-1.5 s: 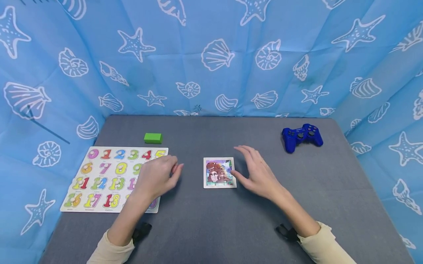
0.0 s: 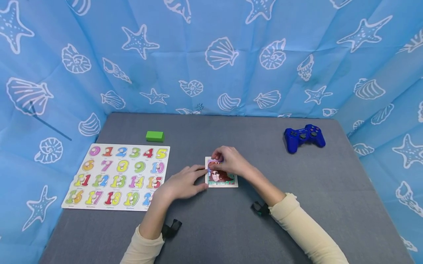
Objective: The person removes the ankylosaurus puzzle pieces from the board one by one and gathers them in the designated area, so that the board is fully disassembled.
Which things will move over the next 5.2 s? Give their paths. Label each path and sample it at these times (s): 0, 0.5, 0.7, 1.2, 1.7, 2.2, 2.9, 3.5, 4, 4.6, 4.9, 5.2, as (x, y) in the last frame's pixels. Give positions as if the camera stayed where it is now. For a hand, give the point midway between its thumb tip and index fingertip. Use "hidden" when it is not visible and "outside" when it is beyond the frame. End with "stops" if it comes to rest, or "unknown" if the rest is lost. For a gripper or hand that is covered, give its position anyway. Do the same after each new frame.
pink and red corner puzzle piece: (212, 163) (212, 162) (212, 162) (213, 163) (213, 163) (214, 163) (233, 162) (243, 159) (244, 160) hidden hidden hidden
right hand: (215, 164) (216, 164) (216, 164) (217, 164) (217, 164) (217, 163) (239, 159) (247, 158) (247, 158) (234, 162) (224, 164) (220, 163)

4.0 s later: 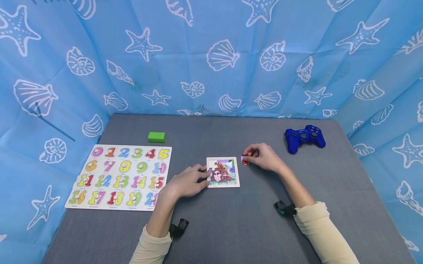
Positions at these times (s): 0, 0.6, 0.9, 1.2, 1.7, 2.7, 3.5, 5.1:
pink and red edge puzzle piece: (222, 163) (222, 163) (222, 163) (222, 163) (222, 163) (223, 164) (232, 161) (256, 159)
right hand: (248, 158) (235, 162) (225, 164) (222, 163) (221, 165) (223, 166) (232, 163) (258, 159)

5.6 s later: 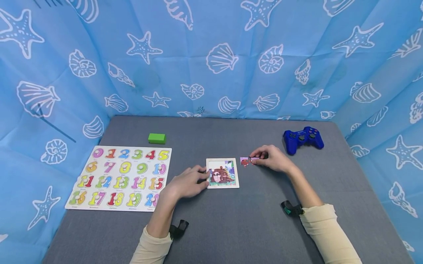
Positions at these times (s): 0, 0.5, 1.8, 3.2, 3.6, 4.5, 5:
purple and white corner puzzle piece: (230, 164) (230, 164) (230, 164) (230, 165) (229, 163) (241, 165) (257, 163)
right hand: (256, 160) (254, 159) (232, 166) (232, 168) (231, 165) (245, 162) (262, 159)

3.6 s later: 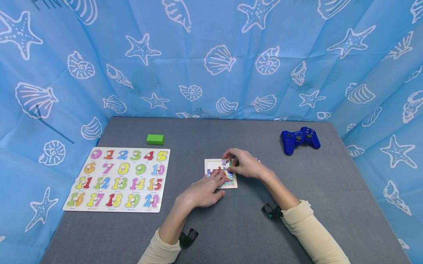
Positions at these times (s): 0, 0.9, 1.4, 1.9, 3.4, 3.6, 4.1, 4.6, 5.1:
purple and white corner puzzle piece: (227, 163) (239, 165) (255, 163) (263, 162) stops
right hand: (229, 165) (243, 162) (260, 159) (268, 159) (268, 159) (266, 159) (255, 161) (240, 162) (220, 168)

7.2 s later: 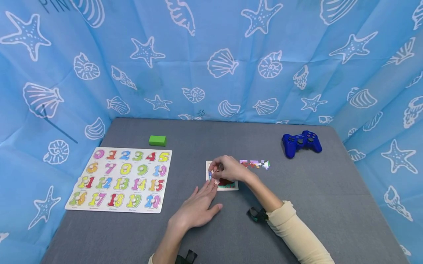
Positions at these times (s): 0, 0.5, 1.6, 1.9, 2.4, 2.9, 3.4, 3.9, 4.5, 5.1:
blue and red edge puzzle piece: (213, 174) (214, 174) (244, 174) (244, 174) (244, 174) (244, 174) (244, 175) hidden hidden hidden
right hand: (215, 174) (217, 172) (248, 172) (247, 171) (247, 171) (247, 167) (246, 171) (238, 171) (226, 173) (223, 175)

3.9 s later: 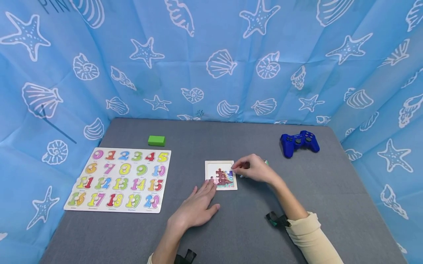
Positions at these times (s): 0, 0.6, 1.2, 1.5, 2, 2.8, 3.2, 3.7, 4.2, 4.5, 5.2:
red-brown puzzle piece with tabs: (221, 175) (221, 174) (220, 173) (220, 173) (221, 171) (220, 172) (220, 172) (222, 173) (228, 175) (240, 173) (255, 171)
right hand: (237, 170) (225, 173) (222, 175) (222, 175) (221, 175) (222, 174) (223, 174) (224, 173) (235, 174) (246, 173) (261, 170)

